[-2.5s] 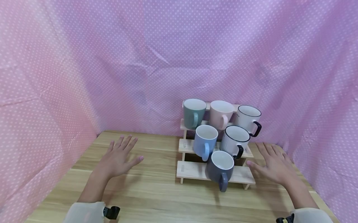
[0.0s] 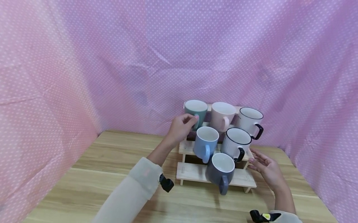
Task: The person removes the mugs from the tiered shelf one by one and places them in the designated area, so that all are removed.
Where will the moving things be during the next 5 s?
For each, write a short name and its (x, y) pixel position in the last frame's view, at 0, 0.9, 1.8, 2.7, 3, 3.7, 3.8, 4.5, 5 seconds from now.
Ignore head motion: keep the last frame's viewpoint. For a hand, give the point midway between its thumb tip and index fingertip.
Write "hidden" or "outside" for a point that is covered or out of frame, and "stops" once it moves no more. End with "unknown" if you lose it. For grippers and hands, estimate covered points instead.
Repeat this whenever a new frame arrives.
green mug: (196, 114) (193, 115) (161, 110) (123, 126) (120, 129) stops
left hand: (197, 119) (187, 118) (151, 114) (114, 132) (112, 134) (112, 137) (113, 137) (114, 113) (143, 106)

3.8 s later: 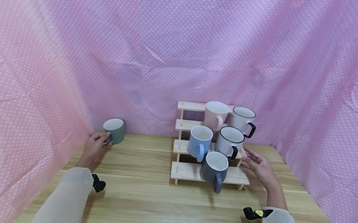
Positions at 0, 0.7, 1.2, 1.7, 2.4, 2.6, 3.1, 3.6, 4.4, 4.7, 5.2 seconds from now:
left hand: (105, 137) (107, 113) (136, 105) (170, 110) (205, 119) (213, 122) (221, 127) (223, 126) (222, 122) stops

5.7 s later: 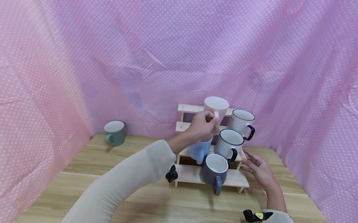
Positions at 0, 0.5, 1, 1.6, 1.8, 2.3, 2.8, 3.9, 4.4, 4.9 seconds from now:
pink mug: (216, 111) (203, 94) (168, 89) (148, 107) (146, 113) (144, 123) (142, 131) (136, 134) stops
left hand: (218, 120) (206, 104) (171, 96) (147, 111) (146, 116) (142, 129) (138, 138) (131, 141) (128, 142) (127, 142)

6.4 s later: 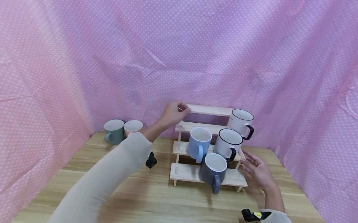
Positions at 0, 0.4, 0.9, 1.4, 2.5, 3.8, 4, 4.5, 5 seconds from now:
white mug with black rim and handle: (240, 123) (240, 123) (240, 123) (240, 123) (242, 123) (242, 123) (242, 123) (247, 121) (249, 109)
left hand: (188, 110) (208, 111) (229, 115) (243, 125) (253, 134) (255, 132) (255, 131) (254, 130) (253, 120)

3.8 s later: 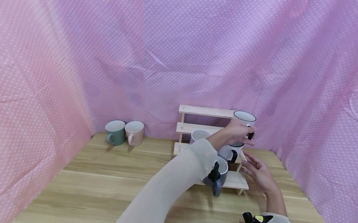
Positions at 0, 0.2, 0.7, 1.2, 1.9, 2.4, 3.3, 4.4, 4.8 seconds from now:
white mug with black rim and handle: (243, 125) (243, 124) (249, 123) (249, 111) (217, 94) (183, 90) (157, 106) (154, 129) (152, 133)
left hand: (257, 134) (257, 133) (255, 132) (254, 123) (213, 104) (178, 98) (152, 114) (149, 138) (147, 141)

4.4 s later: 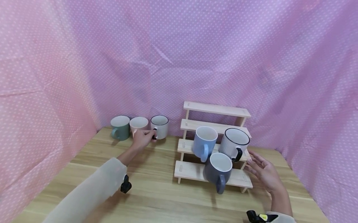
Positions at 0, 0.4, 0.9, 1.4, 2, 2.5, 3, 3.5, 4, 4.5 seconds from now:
left hand: (153, 135) (151, 138) (151, 139) (150, 138) (167, 137) (184, 149) (197, 160) (205, 162) (208, 157) (202, 154)

